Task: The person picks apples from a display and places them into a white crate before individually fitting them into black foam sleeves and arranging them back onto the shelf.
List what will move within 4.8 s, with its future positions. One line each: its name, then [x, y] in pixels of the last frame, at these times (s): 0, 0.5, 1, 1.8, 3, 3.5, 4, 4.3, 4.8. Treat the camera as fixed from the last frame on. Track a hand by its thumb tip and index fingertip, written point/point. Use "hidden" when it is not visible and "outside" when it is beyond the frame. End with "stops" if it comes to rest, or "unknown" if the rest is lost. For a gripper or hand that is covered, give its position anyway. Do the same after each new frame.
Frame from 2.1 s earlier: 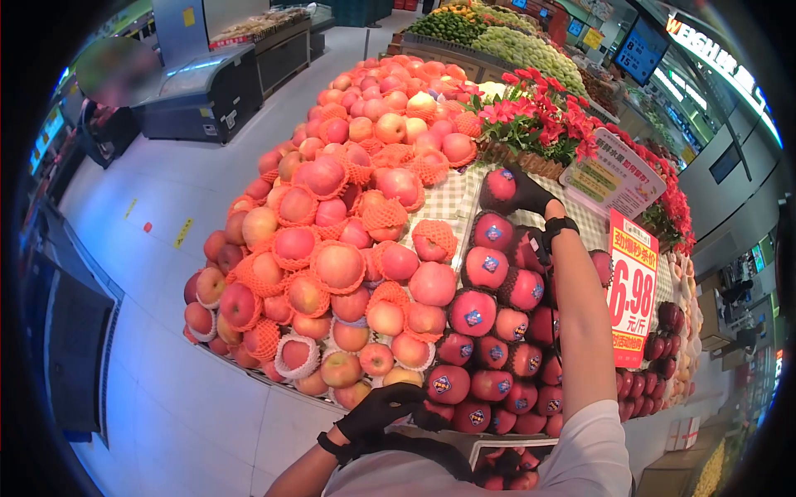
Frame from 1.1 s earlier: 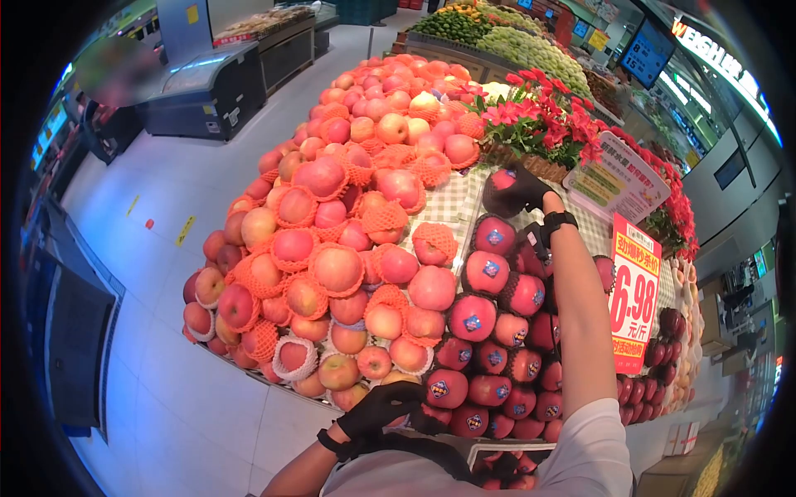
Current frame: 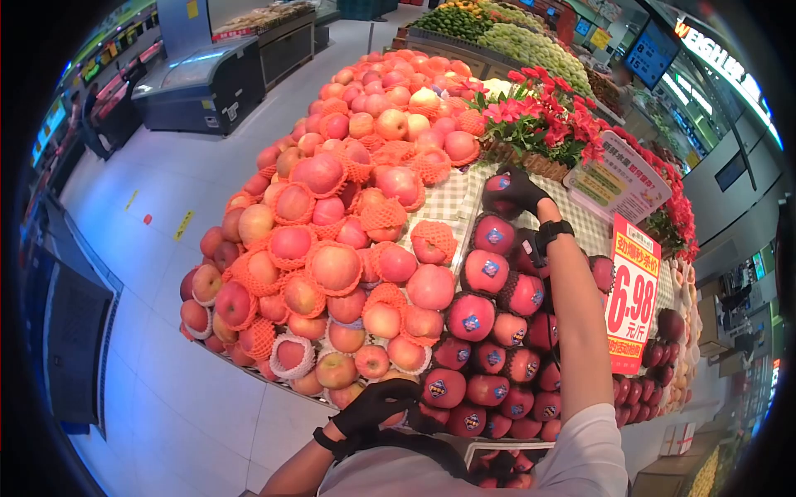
left hand: [413, 403]/[420, 392] [411, 405]/[418, 391] [411, 407]/[419, 394] [411, 410]/[421, 397] [443, 431]/[443, 428] [500, 442]/[488, 451] [493, 448]/[481, 454] [496, 458]/[483, 462] [503, 462]/[492, 466]
right hand: [494, 198]/[501, 167] [506, 214]/[506, 173] [502, 216]/[507, 177] [501, 214]/[502, 179] [593, 388]/[589, 388] [531, 469]/[530, 471] [528, 489]/[525, 489] [512, 488]/[512, 486] [515, 489]/[524, 488]

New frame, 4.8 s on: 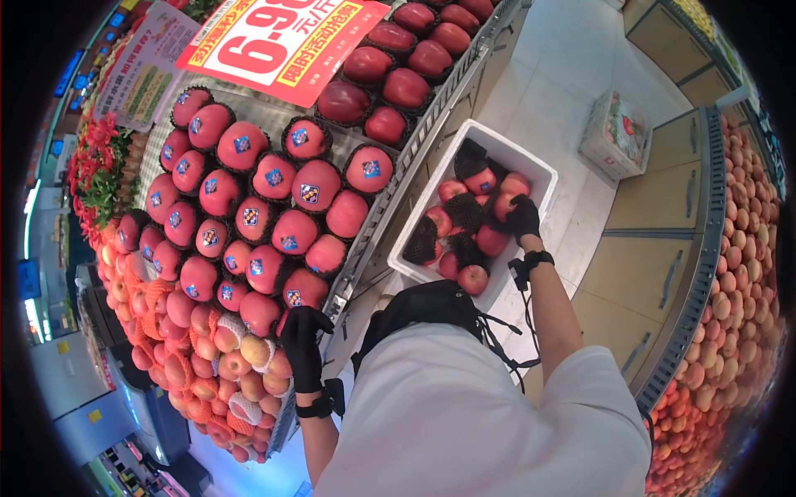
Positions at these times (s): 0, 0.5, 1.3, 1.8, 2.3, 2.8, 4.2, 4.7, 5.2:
large red apple with blue sticker: [506, 207] [502, 204] [479, 187] [345, 256] [307, 293] [303, 292] [280, 287] [256, 314] [245, 346]
left hand: [308, 311]/[318, 320] [308, 312]/[320, 316] [308, 308]/[317, 311] [354, 309]/[297, 262] [331, 315]/[288, 278] [315, 312]/[269, 280] [319, 309]/[257, 280] [310, 314]/[273, 288] [280, 327]/[240, 333]
right hand: [505, 214]/[510, 200] [502, 206]/[507, 191] [481, 195]/[481, 167] [360, 288]/[336, 212] [340, 310]/[316, 256] [329, 323]/[288, 257] [301, 323]/[286, 251] [333, 270]/[340, 265] [479, 197]/[475, 202]

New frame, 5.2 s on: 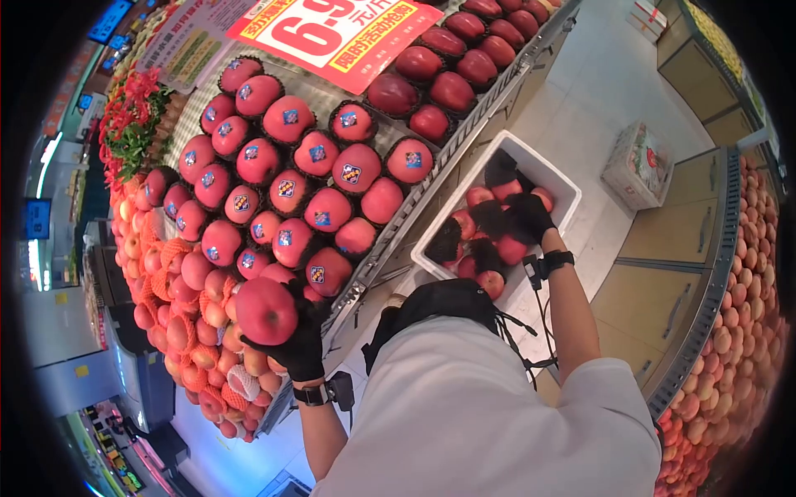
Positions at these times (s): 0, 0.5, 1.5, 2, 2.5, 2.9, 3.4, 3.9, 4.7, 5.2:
large red apple with blue sticker: [265, 311] [271, 318] [324, 281] [331, 273] [327, 271] [354, 245] [366, 229] [349, 255] [319, 267] [319, 267]
black foam net sleeve: [490, 219] [484, 220] [435, 192] [327, 219] [313, 236] [308, 252] [320, 252] [307, 248] [342, 261] [342, 261]
left hand: [304, 297]/[262, 296] [310, 304]/[272, 299] [315, 309]/[314, 271] [314, 301]/[325, 261] [337, 289]/[323, 262] [322, 273]/[319, 258] [323, 274]/[319, 254] [362, 279]/[312, 237] [347, 287]/[296, 253] [344, 284]/[292, 252]
right hand: [507, 204]/[502, 208] [475, 229]/[480, 221] [457, 173]/[452, 157] [368, 215]/[342, 185] [359, 283]/[327, 232] [367, 263]/[353, 222] [386, 230]/[365, 211] [356, 261]/[346, 239] [357, 244]/[342, 227] [352, 243]/[338, 223]

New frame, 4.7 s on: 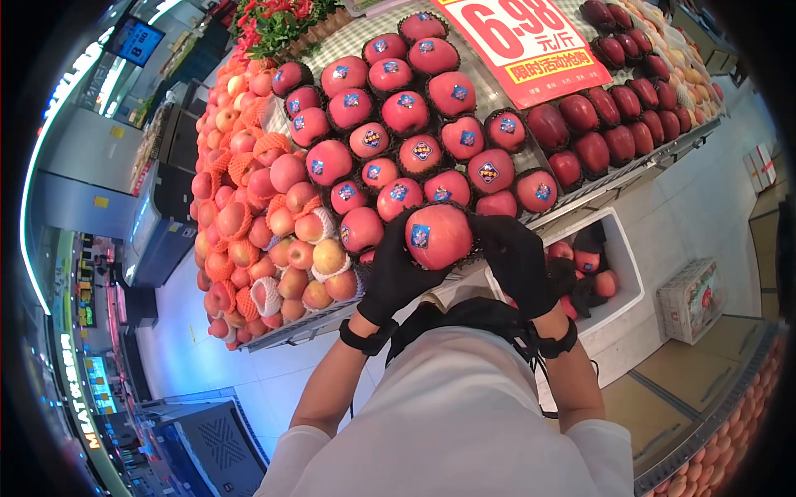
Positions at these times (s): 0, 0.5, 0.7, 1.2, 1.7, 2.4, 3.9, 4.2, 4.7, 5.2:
large red apple with blue sticker: [438, 236] [438, 237] [437, 237] [452, 247] [456, 240] [450, 239] [434, 248] [430, 254] [425, 257] [413, 251]
black foam net sleeve: [468, 244] [468, 243] [468, 241] [454, 216] [454, 210] [425, 236] [413, 264] [411, 273] [408, 261] [396, 253]
left hand: [451, 268]/[424, 213] [450, 264]/[422, 210] [446, 260]/[420, 207] [460, 278]/[439, 212] [432, 261]/[432, 206] [455, 278]/[417, 202] [449, 274]/[417, 219] [448, 287]/[418, 219] [431, 290]/[407, 216] [427, 282]/[403, 214]
right hand: [482, 236]/[479, 215] [478, 233]/[476, 209] [473, 233]/[473, 212] [462, 261]/[469, 207] [464, 251]/[469, 212] [464, 254]/[466, 210] [463, 235]/[466, 233] [450, 278]/[445, 197] [434, 285]/[405, 230] [421, 294]/[400, 222]

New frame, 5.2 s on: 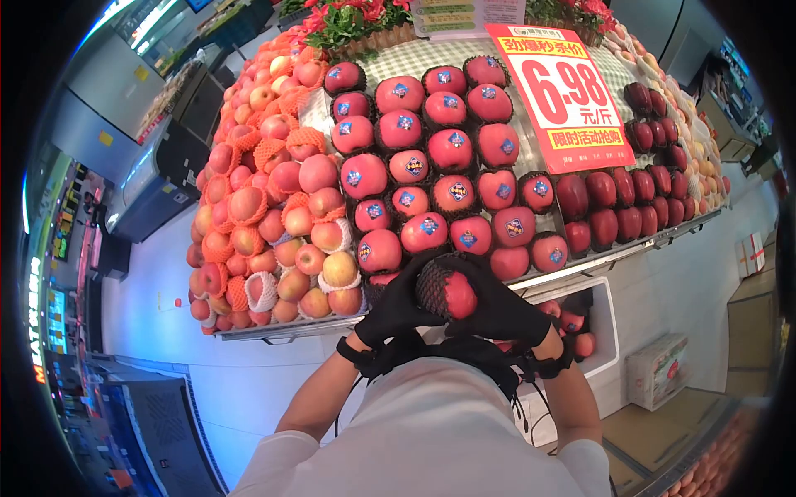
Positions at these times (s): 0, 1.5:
large red apple with blue sticker: [448, 290] [376, 57]
black foam net sleeve: [432, 288] [368, 61]
left hand: [453, 320]/[443, 253] [330, 229]/[329, 197]
right hand: [448, 331]/[444, 261] [383, 71]/[362, 53]

